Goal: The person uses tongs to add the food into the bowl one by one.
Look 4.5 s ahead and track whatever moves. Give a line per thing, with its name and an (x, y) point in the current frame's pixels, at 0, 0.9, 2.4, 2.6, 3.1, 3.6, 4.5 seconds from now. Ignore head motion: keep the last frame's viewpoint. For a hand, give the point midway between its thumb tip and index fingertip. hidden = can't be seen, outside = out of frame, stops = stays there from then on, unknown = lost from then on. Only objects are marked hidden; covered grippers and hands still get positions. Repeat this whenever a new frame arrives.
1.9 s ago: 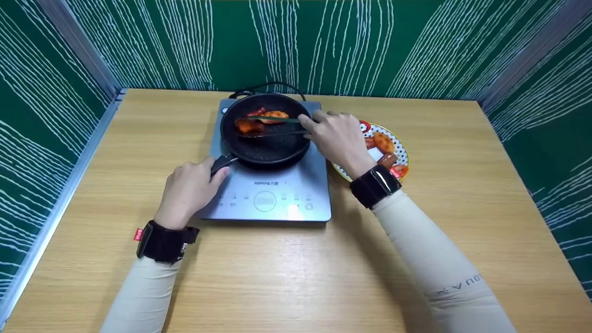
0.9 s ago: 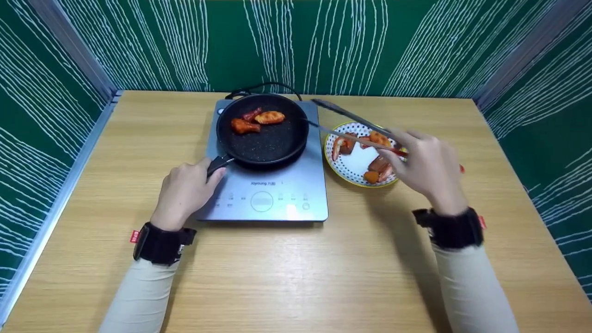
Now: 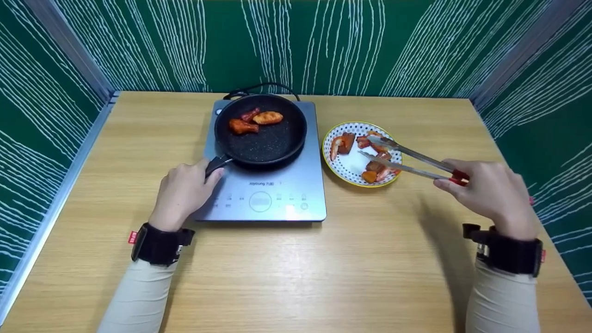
metal tongs with red handles: (437, 169) (404, 167) (411, 178) (408, 176) (406, 173) (404, 172) (411, 165)
right hand: (447, 173) (417, 169) (422, 184) (417, 181) (418, 179) (416, 178) (420, 168)

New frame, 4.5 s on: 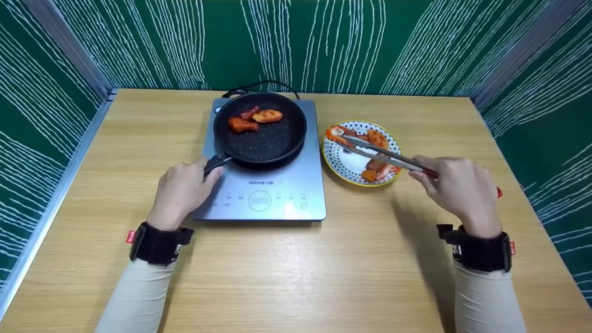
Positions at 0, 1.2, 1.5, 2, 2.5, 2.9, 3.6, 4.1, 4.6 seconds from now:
metal tongs with red handles: (412, 164) (316, 144) (308, 141) (310, 140) (313, 137) (309, 138) (324, 135) (395, 138) (406, 153)
curled orange shrimp: (336, 135) (243, 137) (235, 139) (239, 141) (240, 142) (237, 142) (244, 141) stops
right hand: (420, 167) (332, 147) (320, 140) (324, 140) (330, 136) (325, 135) (340, 136) (410, 141) (420, 157)

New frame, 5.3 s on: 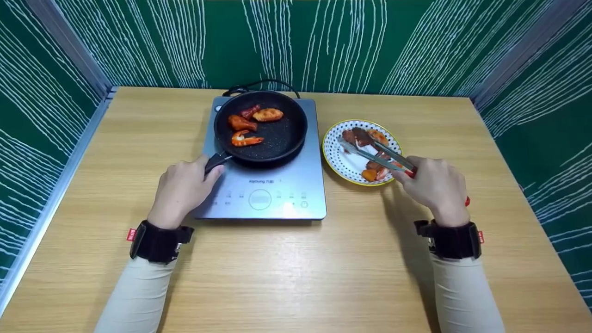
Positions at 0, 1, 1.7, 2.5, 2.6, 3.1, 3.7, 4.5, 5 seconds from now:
metal tongs with red handles: (400, 164) (405, 167) (404, 165) (402, 151) (393, 148) (333, 127) (322, 131) stops
brown sausage piece: (351, 138) (344, 143) (345, 143) (332, 122) (324, 121) (271, 129) (261, 137) stops
right hand: (409, 167) (415, 171) (416, 168) (412, 152) (406, 148) (352, 124) (338, 127) (342, 123) (341, 120)

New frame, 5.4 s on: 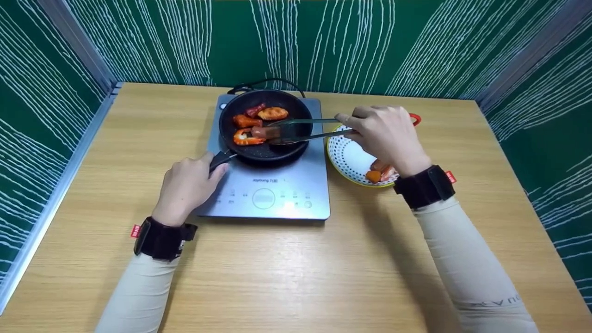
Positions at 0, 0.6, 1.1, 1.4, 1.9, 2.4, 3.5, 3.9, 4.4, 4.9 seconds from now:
metal tongs with red handles: (337, 127) (345, 125) (373, 126) (418, 139) (445, 159) (448, 165) (440, 168) (443, 170) (446, 167) (450, 164)
right hand: (352, 124) (359, 122) (387, 127) (432, 141) (454, 162) (457, 167) (448, 170) (451, 171) (455, 170) (459, 163)

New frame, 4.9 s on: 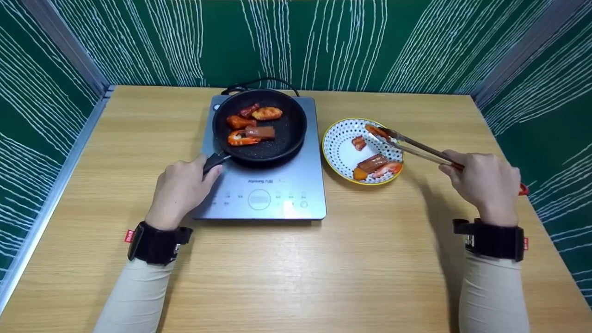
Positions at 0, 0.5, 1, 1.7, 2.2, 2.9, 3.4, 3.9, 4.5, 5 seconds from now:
metal tongs with red handles: (446, 160) (440, 153) (428, 150) (390, 130) (351, 119) (334, 119) (333, 118) (347, 114) (407, 128) (425, 152)
grilled chicken wing: (377, 131) (369, 124) (356, 121) (311, 110) (282, 115) (274, 122) stops
right hand: (454, 159) (450, 153) (440, 149) (400, 128) (360, 117) (347, 115) (346, 115) (357, 112) (416, 128) (436, 157)

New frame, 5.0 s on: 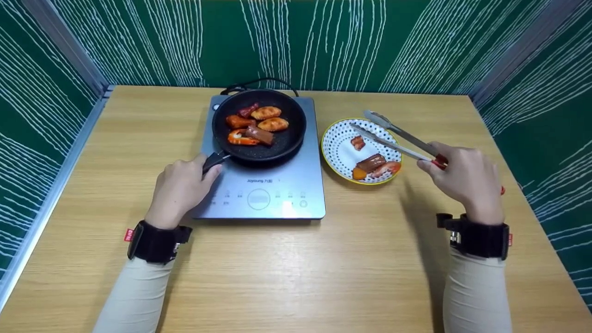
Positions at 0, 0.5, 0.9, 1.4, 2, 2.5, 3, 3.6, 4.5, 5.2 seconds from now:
metal tongs with red handles: (424, 152) (426, 161) (421, 165) (418, 165) (418, 163) (417, 161) (417, 158) (400, 151) (369, 150) (352, 128)
small pork belly chunk: (357, 142) (357, 142) (357, 142) (358, 141) (358, 141) (355, 136) (351, 132) (332, 121) (298, 124) (285, 129)
right hand: (434, 157) (435, 167) (430, 169) (427, 168) (427, 167) (427, 164) (425, 160) (412, 152) (387, 152) (363, 129)

